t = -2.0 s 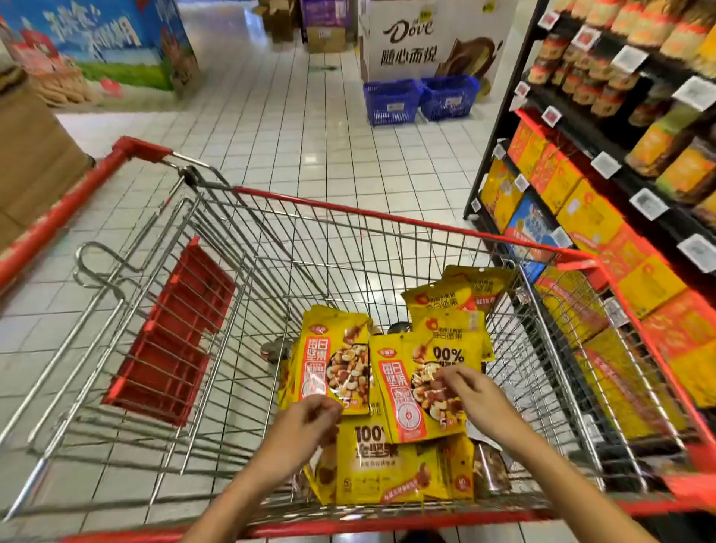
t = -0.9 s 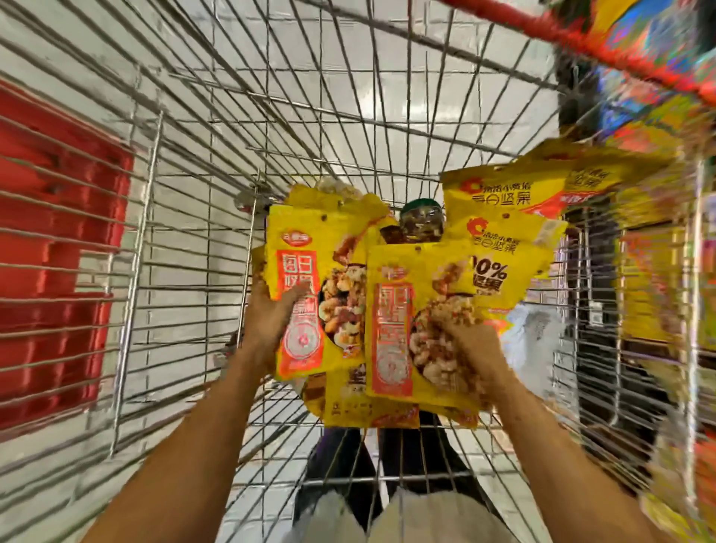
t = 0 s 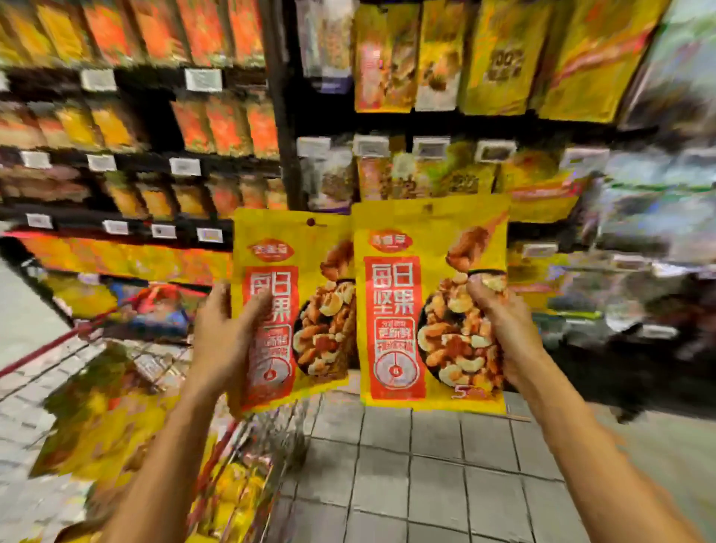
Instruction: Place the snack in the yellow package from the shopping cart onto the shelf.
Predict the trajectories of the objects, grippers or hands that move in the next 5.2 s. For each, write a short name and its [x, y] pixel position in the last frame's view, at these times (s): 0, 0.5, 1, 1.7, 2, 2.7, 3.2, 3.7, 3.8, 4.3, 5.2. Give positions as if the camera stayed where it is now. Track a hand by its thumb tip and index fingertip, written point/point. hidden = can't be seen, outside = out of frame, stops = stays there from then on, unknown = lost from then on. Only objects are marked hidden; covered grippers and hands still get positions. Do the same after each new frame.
yellow mixed-nut bag with red label: [296, 308] [508, 252] [390, 117] [367, 69] [369, 77] [351, 18] [351, 18] [351, 18] [351, 18] [351, 18] hidden
yellow mixed-nut bag with red label: [431, 302] [661, 254] [493, 126] [436, 79] [435, 79] [393, 64] [375, 74] [371, 71] [370, 66] [372, 77] [377, 65]
left hand: [267, 290]/[259, 287] [478, 221]/[476, 223] [372, 78]/[371, 88] [356, 39]/[355, 48] [357, 43]/[358, 51] [360, 34]/[360, 41] [349, 32]/[351, 44] [346, 20]/[355, 47] [344, 19]/[354, 46] [348, 27]/[355, 53] [372, 94]/[369, 71]
right hand: [459, 280]/[454, 280] [693, 227]/[679, 235] [523, 100]/[505, 119] [457, 60]/[448, 74] [458, 60]/[448, 73] [412, 50]/[409, 65] [403, 14]/[396, 40] [397, 8]/[394, 40] [395, 4]/[394, 31] [396, 15]/[395, 43] [385, 91]/[385, 73]

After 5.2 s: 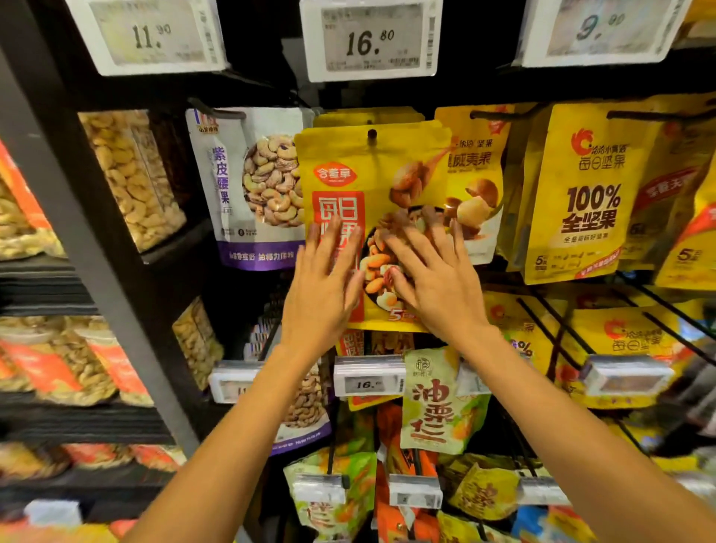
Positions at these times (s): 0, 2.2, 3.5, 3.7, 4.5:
yellow mixed-nut bag with red label: [373, 224] hidden hidden hidden [394, 223]

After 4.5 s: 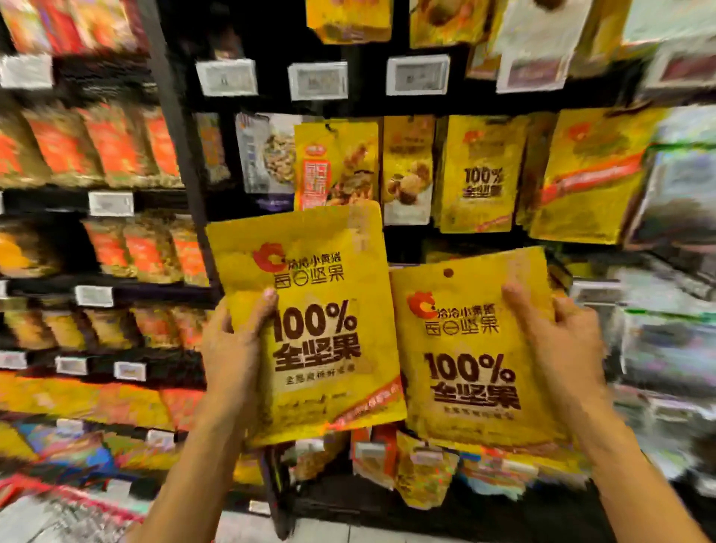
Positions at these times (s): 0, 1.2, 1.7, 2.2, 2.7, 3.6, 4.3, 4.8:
yellow 100% whole-nut bag: [313, 322] [496, 186] [495, 192] [468, 180] hidden hidden hidden hidden
yellow 100% whole-nut bag: [483, 358] [602, 248] [602, 237] [546, 209] [503, 188] [491, 188] hidden hidden
left hand: [278, 287]/[273, 287] [485, 136]/[488, 148] [482, 139]/[483, 148] [467, 145]/[457, 150] [473, 135]/[476, 148] [458, 159]/[443, 158] outside unknown
right hand: [521, 275]/[510, 298] [663, 175]/[641, 184] [661, 166]/[642, 174] [606, 140]/[589, 146] [553, 121]/[543, 138] [531, 157]/[553, 146] [236, 524]/outside outside

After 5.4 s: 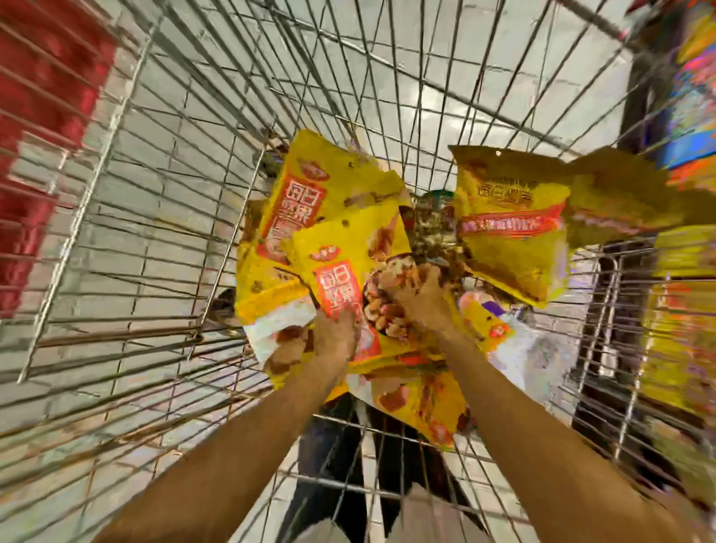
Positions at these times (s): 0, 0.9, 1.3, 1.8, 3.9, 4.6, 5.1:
yellow mixed-nut bag with red label: [358, 286] [504, 288] outside hidden outside outside outside
yellow mixed-nut bag with red label: [322, 196] [332, 206] [374, 149] hidden outside hidden hidden
left hand: [343, 303]/[330, 308] [308, 190]/[307, 182] [330, 32]/[342, 70] unknown
right hand: [388, 278]/[411, 276] [512, 300]/[516, 292] outside unknown

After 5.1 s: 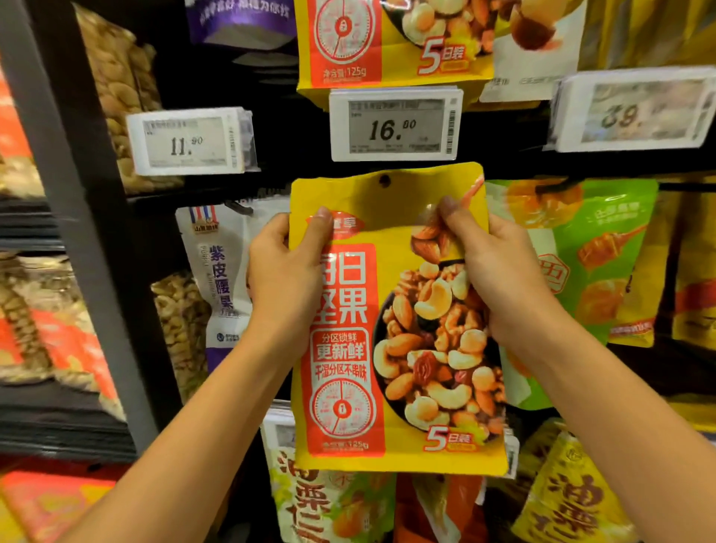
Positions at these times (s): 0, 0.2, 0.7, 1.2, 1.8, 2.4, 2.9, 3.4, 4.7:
yellow mixed-nut bag with red label: [395, 322] [394, 324] [384, 303] [389, 280] [401, 254] stops
left hand: [326, 208]/[331, 230] [333, 211]/[339, 234] [372, 381]/[365, 315] [372, 362]/[370, 307] unknown
right hand: [442, 199]/[420, 227] [436, 208]/[422, 234] [405, 353]/[402, 294] [412, 332]/[412, 295] unknown

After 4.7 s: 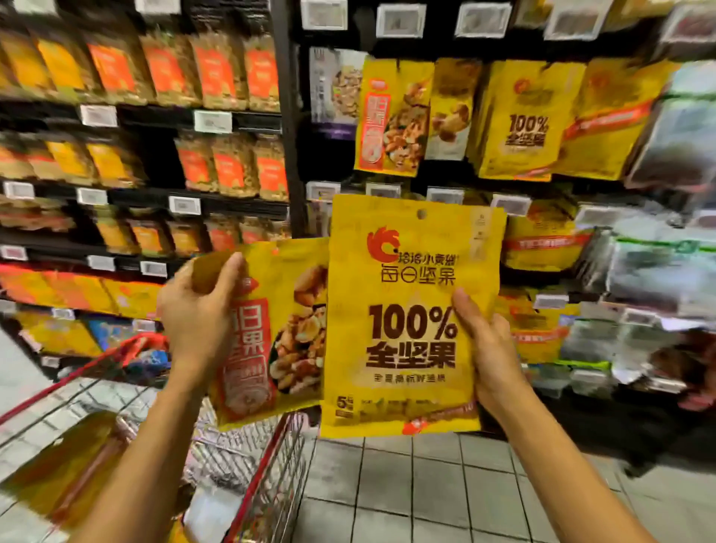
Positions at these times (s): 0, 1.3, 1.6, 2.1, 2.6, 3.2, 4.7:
yellow 100% whole-nut bag: [412, 317] [483, 157] [473, 153] [462, 157] [463, 156] [484, 182] [525, 130]
yellow mixed-nut bag with red label: [274, 333] [389, 124] [391, 118] [387, 121] [393, 129] [389, 123] [389, 123]
left hand: [248, 249]/[252, 264] [377, 62]/[377, 71] [383, 54]/[381, 63] [381, 57]/[380, 65] [385, 68]/[376, 74] [474, 134]/[469, 139] [510, 93]/[493, 96]
right hand: [463, 298]/[455, 290] [499, 124]/[500, 134] [490, 122]/[491, 130] [481, 127]/[485, 135] [482, 127]/[484, 134] [519, 161]/[514, 168] [577, 90]/[571, 97]

